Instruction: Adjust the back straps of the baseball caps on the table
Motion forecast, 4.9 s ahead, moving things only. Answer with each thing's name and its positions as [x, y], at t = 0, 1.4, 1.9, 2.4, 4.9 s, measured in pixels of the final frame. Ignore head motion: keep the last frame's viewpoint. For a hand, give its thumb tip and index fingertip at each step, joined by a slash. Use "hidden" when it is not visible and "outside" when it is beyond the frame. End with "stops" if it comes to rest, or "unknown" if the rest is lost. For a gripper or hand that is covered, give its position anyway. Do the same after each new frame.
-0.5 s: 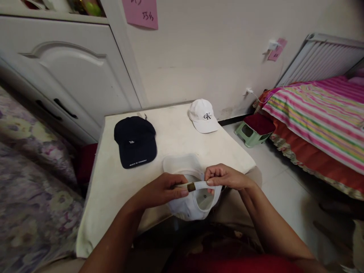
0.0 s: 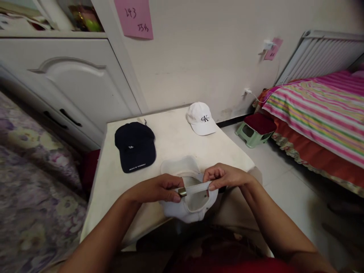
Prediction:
light blue baseball cap: [188, 192] [190, 177] [182, 174] [183, 172] [186, 181]
left hand: [181, 201]/[178, 199] [167, 146]/[177, 141] [156, 150]/[163, 156] unknown
right hand: [210, 192]/[206, 189] [202, 142]/[195, 143] [195, 143]/[189, 146] [194, 143]/[189, 147] [195, 146]/[186, 152]

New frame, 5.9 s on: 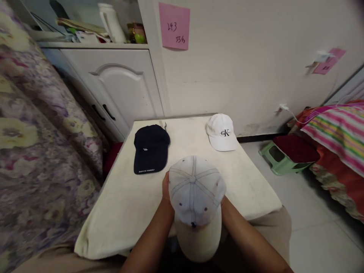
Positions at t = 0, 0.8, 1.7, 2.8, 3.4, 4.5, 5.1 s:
light blue baseball cap: [197, 206] [195, 205] [193, 207] [197, 213] [198, 214] [193, 135] [193, 136]
left hand: [174, 170]/[180, 171] [169, 171]/[181, 168] [166, 169]/[184, 168] [178, 190]/[178, 188] [176, 193]/[177, 191] [172, 195]/[175, 194] [172, 196]/[176, 195]
right hand: [206, 182]/[206, 187] [215, 177]/[209, 176] [214, 177]/[208, 177] [231, 241]/[229, 243] [225, 247]/[218, 233] [203, 150]/[203, 147] [206, 148]/[203, 149]

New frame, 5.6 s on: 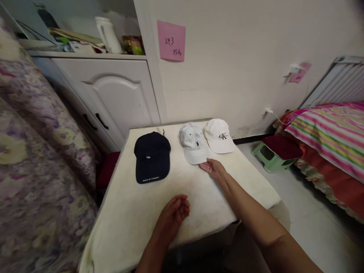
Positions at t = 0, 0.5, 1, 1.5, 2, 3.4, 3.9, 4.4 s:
navy baseball cap: [152, 157] [152, 157] [152, 157] [152, 157] [151, 157] [144, 166] [164, 195] [204, 215]
left hand: [183, 201]/[186, 199] [152, 196]/[151, 190] [138, 189]/[137, 186] [139, 188]/[139, 186] [140, 185]/[140, 184] [116, 182]/[129, 173] unknown
right hand: [206, 155]/[203, 156] [198, 171]/[199, 173] [169, 175]/[172, 175] [170, 175]/[171, 175] [172, 176]/[169, 174] [164, 188]/[161, 176] [196, 218]/[192, 202] [211, 193]/[208, 191]

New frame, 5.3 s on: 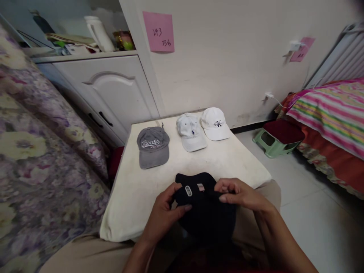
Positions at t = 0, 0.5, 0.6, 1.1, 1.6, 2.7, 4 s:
navy baseball cap: [205, 207] [206, 208] [206, 208] [205, 208] [204, 207] [197, 210] [200, 210]
left hand: [192, 205]/[188, 195] [192, 207]/[191, 207] [192, 208]/[190, 211] [193, 217]/[191, 215] [191, 206]/[188, 209] [182, 195]/[183, 193] [185, 199]/[187, 190]
right hand: [220, 201]/[217, 197] [226, 199]/[225, 195] [224, 199]/[225, 198] [216, 186]/[217, 187] [210, 178]/[209, 179] [192, 205]/[193, 195] [194, 186]/[192, 192]

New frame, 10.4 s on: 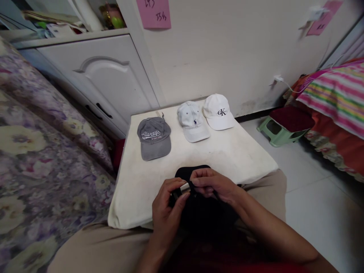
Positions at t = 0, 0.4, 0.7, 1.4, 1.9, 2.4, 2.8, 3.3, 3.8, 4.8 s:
left hand: [185, 193]/[184, 186] [185, 193]/[184, 186] [185, 193]/[184, 186] [185, 192]/[184, 185] [186, 192]/[185, 186] [186, 191]/[185, 185] [188, 192]/[187, 185] [189, 192]/[189, 185] [186, 191]/[181, 186] [173, 196]/[173, 201]
right hand: [192, 182]/[197, 186] [191, 183]/[196, 187] [192, 182]/[196, 186] [191, 185]/[195, 188] [192, 186]/[194, 187] [194, 183]/[192, 182] [195, 185]/[195, 180] [195, 188]/[195, 182] [192, 187]/[193, 181] [183, 188]/[181, 186]

